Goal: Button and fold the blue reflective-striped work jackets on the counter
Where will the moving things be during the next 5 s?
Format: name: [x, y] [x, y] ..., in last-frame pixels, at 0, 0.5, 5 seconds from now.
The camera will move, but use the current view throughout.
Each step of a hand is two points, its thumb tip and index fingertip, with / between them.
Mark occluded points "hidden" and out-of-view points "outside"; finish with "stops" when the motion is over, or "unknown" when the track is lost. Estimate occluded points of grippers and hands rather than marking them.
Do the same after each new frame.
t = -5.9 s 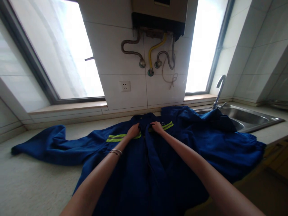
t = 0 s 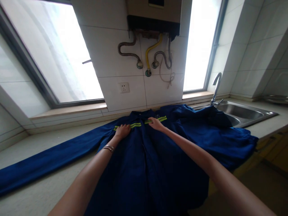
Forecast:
blue work jacket with reflective stripes: [144, 156] [146, 164] hidden
left hand: [130, 129]/[131, 125] [128, 182]/[136, 175] unknown
right hand: [150, 124]/[148, 120] [219, 198]/[218, 196] unknown

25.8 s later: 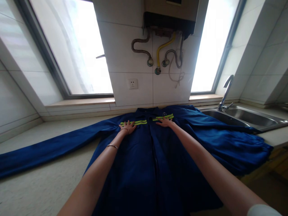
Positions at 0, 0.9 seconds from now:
right hand: [156, 122]/[158, 118] [179, 137]/[183, 141]

